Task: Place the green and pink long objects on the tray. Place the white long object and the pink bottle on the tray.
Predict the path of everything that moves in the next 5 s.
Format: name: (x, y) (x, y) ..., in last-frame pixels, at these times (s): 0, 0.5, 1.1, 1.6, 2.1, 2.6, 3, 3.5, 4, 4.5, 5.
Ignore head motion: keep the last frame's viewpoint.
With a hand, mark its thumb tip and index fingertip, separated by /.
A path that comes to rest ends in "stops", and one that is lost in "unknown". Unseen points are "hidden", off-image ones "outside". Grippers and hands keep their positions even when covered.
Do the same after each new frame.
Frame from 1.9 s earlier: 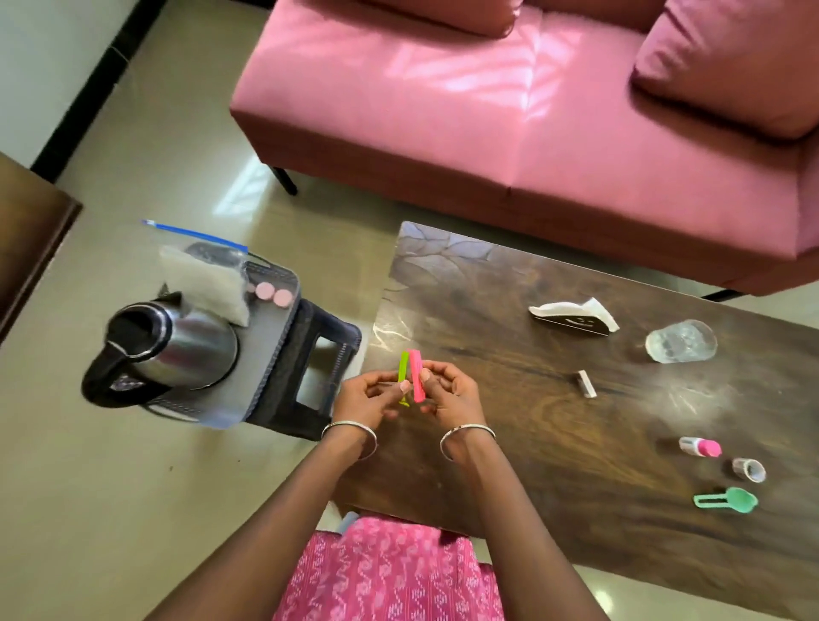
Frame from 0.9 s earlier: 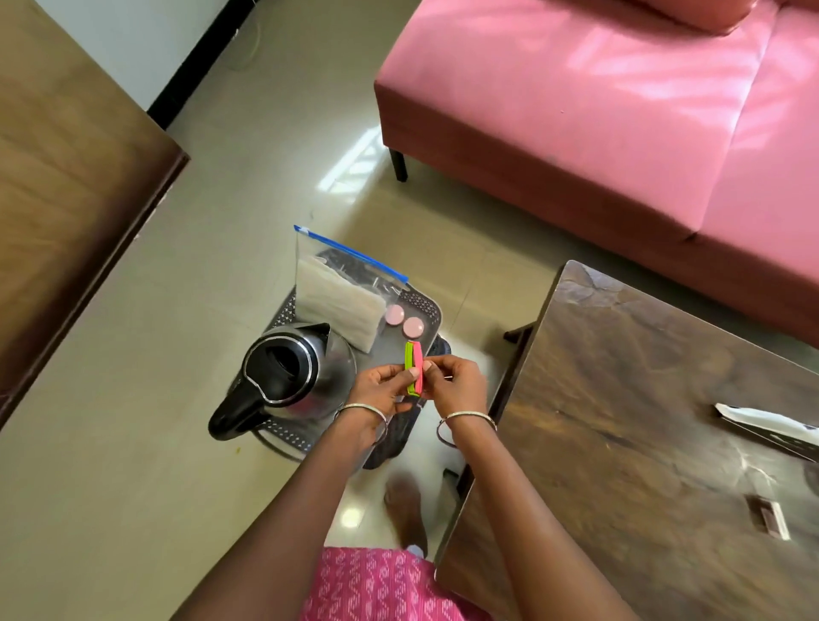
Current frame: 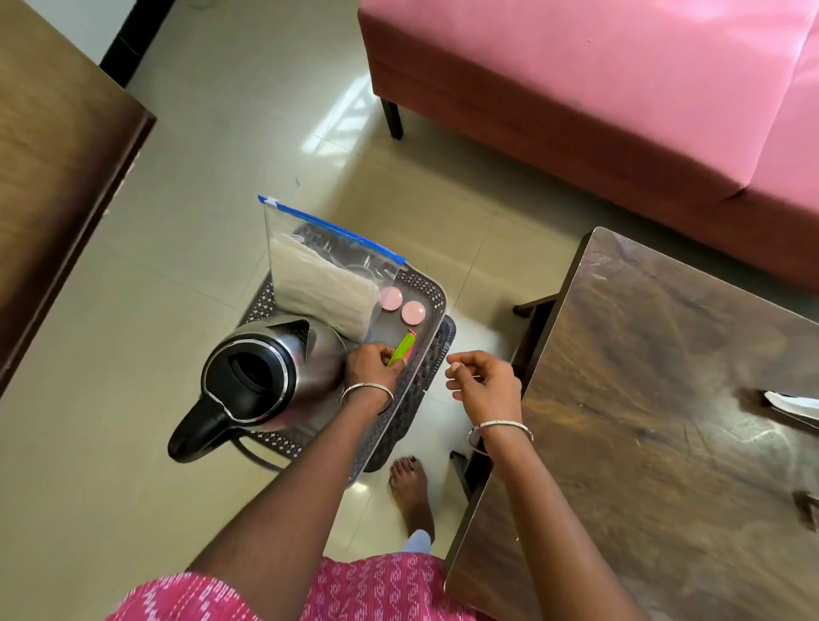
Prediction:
small white rectangular block: outside outside outside outside outside outside outside (818, 509) outside (767, 568) (559, 507)
small bottle with pink cap: outside outside outside outside outside outside outside outside outside outside (655, 526)
left hand: (406, 361)/(397, 360) (404, 357)/(392, 352) (376, 361)/(388, 348) (408, 392)/(416, 383) (593, 504)/(601, 500) outside outside outside/(801, 516) outside (770, 571)/(753, 538) (584, 551)/(550, 481)
right hand: (462, 367)/(449, 362) (448, 366)/(437, 361) (438, 375)/(428, 369) (468, 399)/(452, 393) (650, 522)/(637, 513) outside outside outside outside outside (645, 553)/(664, 520)

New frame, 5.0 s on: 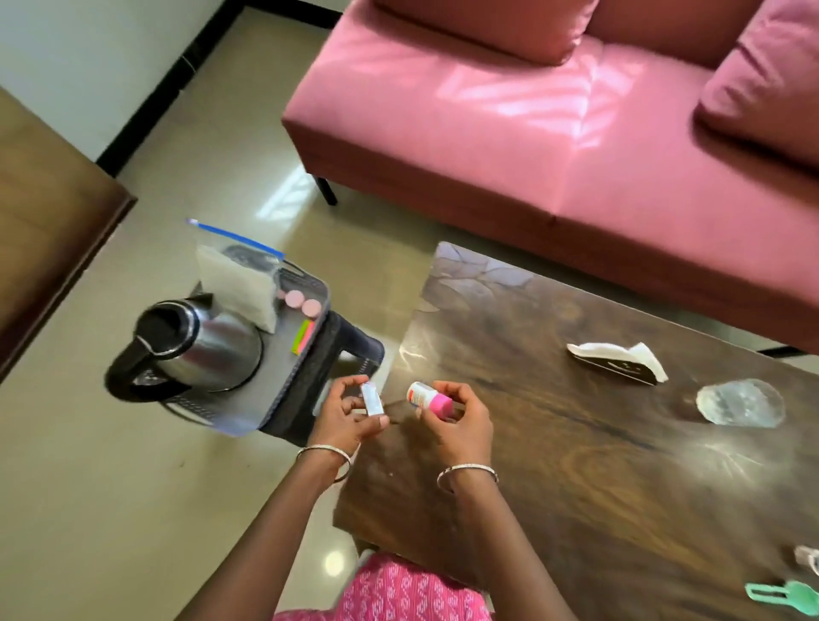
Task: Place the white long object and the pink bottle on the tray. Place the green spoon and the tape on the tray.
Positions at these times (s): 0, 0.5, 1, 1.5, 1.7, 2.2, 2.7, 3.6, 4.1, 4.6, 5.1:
small white rectangular block: (372, 398) (289, 340) (289, 322) stops
small bottle with pink cap: (430, 399) (347, 340) (350, 348) (333, 350) (332, 347) (327, 349) (306, 344) (280, 351) stops
left hand: (388, 425)/(369, 384) (289, 353)/(293, 325) (277, 323)/(291, 306) (286, 338)/(285, 306) (286, 336)/(285, 316) (274, 349)/(281, 330) (285, 355)/(284, 349) (256, 381)/(265, 368) (258, 379)/(262, 371) (337, 396)/(344, 388) (535, 458)/(547, 452)
right hand: (419, 414)/(432, 392) (336, 350)/(346, 331) (342, 358)/(349, 340) (324, 359)/(333, 342) (324, 355)/(331, 338) (318, 357)/(327, 340) (299, 354)/(305, 337) (283, 355)/(286, 345) (284, 367)/(290, 341) (402, 408)/(399, 402) (582, 471)/(576, 464)

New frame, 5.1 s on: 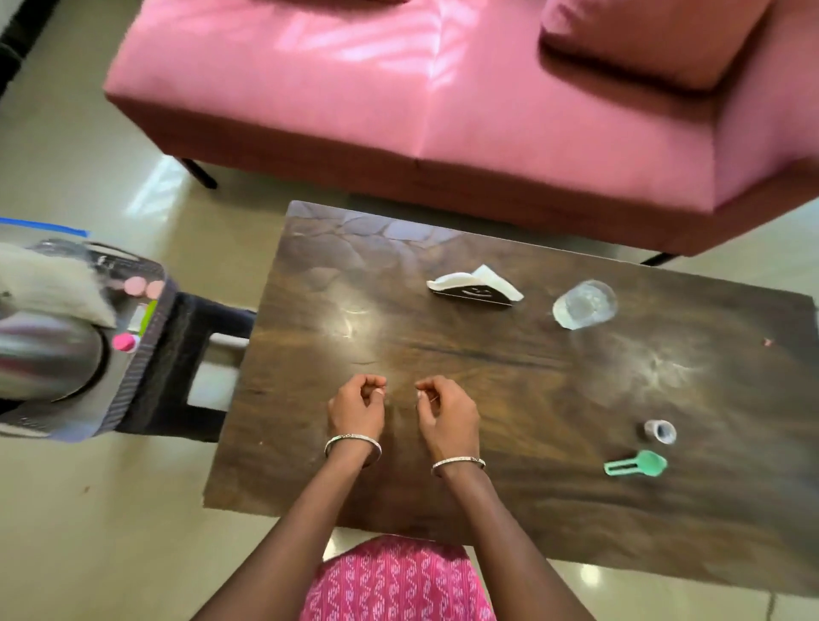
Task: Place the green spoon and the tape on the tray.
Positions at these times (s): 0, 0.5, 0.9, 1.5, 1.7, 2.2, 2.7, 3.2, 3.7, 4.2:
green measuring spoon: (639, 465) (639, 465) (639, 465) (617, 436) (582, 414) (512, 383) (342, 384) (118, 405) (94, 381) (126, 374)
small tape roll: (660, 431) (660, 431) (660, 431) (662, 433) (653, 434) (585, 428) (440, 402) (206, 399) (134, 360) (117, 334)
left hand: (379, 394)/(388, 385) (543, 411)/(557, 410) (633, 464)/(622, 448) (620, 445)/(610, 441) (581, 425)/(573, 424) (505, 393)/(510, 395) (341, 405)/(335, 400) (110, 439)/(105, 429) (72, 404)/(70, 404) (104, 396)/(105, 395)
right hand: (422, 397)/(417, 392) (600, 434)/(595, 427) (690, 469)/(686, 456) (654, 437)/(671, 421) (644, 438)/(659, 423) (572, 430)/(597, 427) (424, 415)/(443, 392) (185, 415)/(192, 394) (110, 372)/(121, 351) (99, 344)/(106, 327)

